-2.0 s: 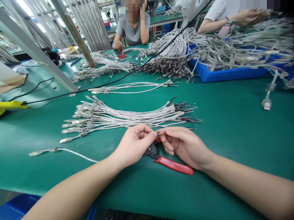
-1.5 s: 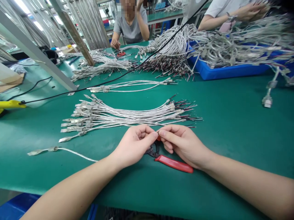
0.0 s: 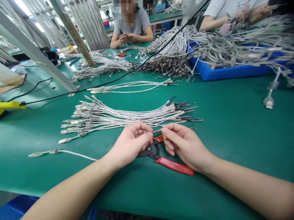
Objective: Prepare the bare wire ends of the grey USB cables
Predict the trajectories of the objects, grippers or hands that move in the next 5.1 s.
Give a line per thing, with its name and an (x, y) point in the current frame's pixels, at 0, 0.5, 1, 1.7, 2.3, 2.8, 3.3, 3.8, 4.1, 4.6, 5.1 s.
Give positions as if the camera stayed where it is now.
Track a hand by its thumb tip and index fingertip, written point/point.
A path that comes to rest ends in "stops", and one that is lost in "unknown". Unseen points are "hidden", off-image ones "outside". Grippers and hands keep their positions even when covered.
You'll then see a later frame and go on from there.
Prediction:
left hand: (156, 133)/(152, 133) (157, 133)/(152, 137) (160, 137)/(154, 140) (160, 137)/(159, 143) (152, 123)/(153, 122) (161, 137)/(159, 145) (160, 140)/(160, 147) (164, 137)/(157, 145) (161, 133)/(152, 144) (160, 132)/(151, 144) (157, 137)/(157, 144)
right hand: (162, 129)/(163, 133) (160, 133)/(162, 138) (158, 138)/(160, 142) (158, 142)/(160, 140) (157, 140)/(159, 138) (160, 135)/(159, 142) (161, 130)/(166, 139) (161, 131)/(169, 144) (168, 123)/(162, 136) (164, 134)/(161, 140) (162, 131)/(166, 137)

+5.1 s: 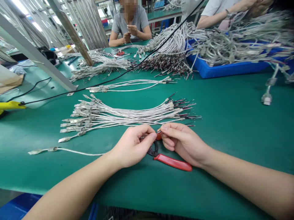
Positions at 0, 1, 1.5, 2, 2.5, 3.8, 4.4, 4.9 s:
grey USB cable: (97, 155) (97, 156) (76, 159) (78, 156) (93, 152) (91, 153) (94, 150) (141, 128)
left hand: (156, 135)/(156, 142) (158, 134)/(155, 143) (145, 124)/(144, 131) (145, 124)/(149, 119) (156, 135)/(156, 139) (155, 137)/(154, 142) (151, 132)/(151, 141) (141, 128)/(136, 133)
right hand: (161, 128)/(164, 135) (159, 130)/(156, 135) (154, 135)/(148, 135) (145, 125)/(146, 127) (160, 117)/(158, 120) (162, 117)/(164, 122) (172, 104)/(173, 108) (235, 76)/(226, 79)

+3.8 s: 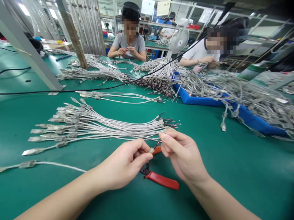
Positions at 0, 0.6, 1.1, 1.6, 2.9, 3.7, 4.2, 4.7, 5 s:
grey USB cable: (80, 170) (85, 168) (135, 141) (131, 119) (125, 124) hidden hidden hidden hidden
grey USB cable: (100, 137) (100, 137) (100, 137) (100, 137) (100, 137) (100, 137) (100, 137) (107, 142) (102, 156)
left hand: (152, 152)/(150, 158) (148, 147)/(146, 156) (136, 142)/(130, 147) (121, 116)/(119, 118) (125, 125)/(127, 120) (102, 135)/(111, 134) (103, 123)/(102, 126) (98, 150)/(90, 146) (131, 156)/(130, 145)
right hand: (161, 134)/(162, 139) (170, 123)/(169, 127) (208, 107)/(202, 108) (198, 107)/(194, 107) (170, 118)/(166, 118) (149, 136)/(145, 137) (152, 133)/(147, 130) (152, 139)/(149, 140) (149, 146)/(141, 147)

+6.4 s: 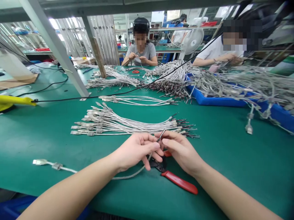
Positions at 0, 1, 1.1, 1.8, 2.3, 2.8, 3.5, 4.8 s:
grey USB cable: (108, 178) (108, 179) (108, 179) (102, 175) (104, 180) (105, 179) (105, 179) (104, 177)
left hand: (163, 144)/(161, 147) (163, 146)/(156, 142) (162, 145)/(155, 142) (160, 146)/(157, 145) (163, 148)/(163, 149) (164, 148)/(161, 149) (163, 146)/(160, 147) (160, 145)/(161, 147)
right hand: (161, 139)/(156, 137) (159, 136)/(160, 140) (160, 136)/(160, 140) (163, 136)/(165, 140) (162, 134)/(164, 143) (159, 139)/(161, 144) (160, 137)/(162, 141) (162, 139)/(164, 140)

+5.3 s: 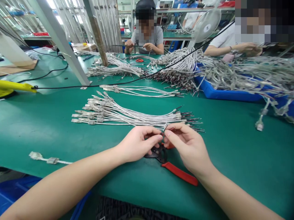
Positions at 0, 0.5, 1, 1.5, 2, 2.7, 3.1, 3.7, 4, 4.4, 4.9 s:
left hand: (164, 137)/(165, 140) (163, 138)/(166, 141) (163, 137)/(164, 138) (164, 137)/(163, 134) (165, 135)/(161, 134) (162, 130)/(160, 133) (167, 137)/(164, 136) (170, 138)/(168, 142) (169, 140)/(168, 144) (165, 140)/(160, 139) (166, 138)/(159, 138)
right hand: (164, 131)/(166, 130) (163, 132)/(164, 131) (165, 130)/(168, 132) (164, 130)/(167, 132) (162, 133)/(163, 136) (164, 136)/(164, 138) (166, 130)/(167, 133) (161, 132)/(160, 132) (162, 131)/(163, 136) (166, 127)/(167, 131) (162, 130)/(162, 134)

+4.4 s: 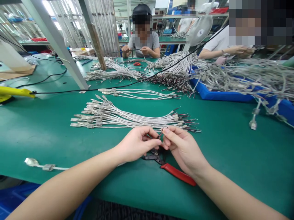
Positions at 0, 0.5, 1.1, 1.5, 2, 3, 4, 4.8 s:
left hand: (162, 141)/(158, 141) (164, 139)/(157, 139) (164, 139)/(157, 140) (166, 139)/(157, 139) (166, 141)/(157, 142) (160, 133)/(158, 138) stops
right hand: (163, 128)/(164, 133) (159, 132)/(160, 135) (160, 132)/(160, 137) (161, 132)/(161, 136) (160, 133)/(159, 139) (161, 131)/(161, 135) (161, 133)/(159, 133) (159, 134)/(159, 137)

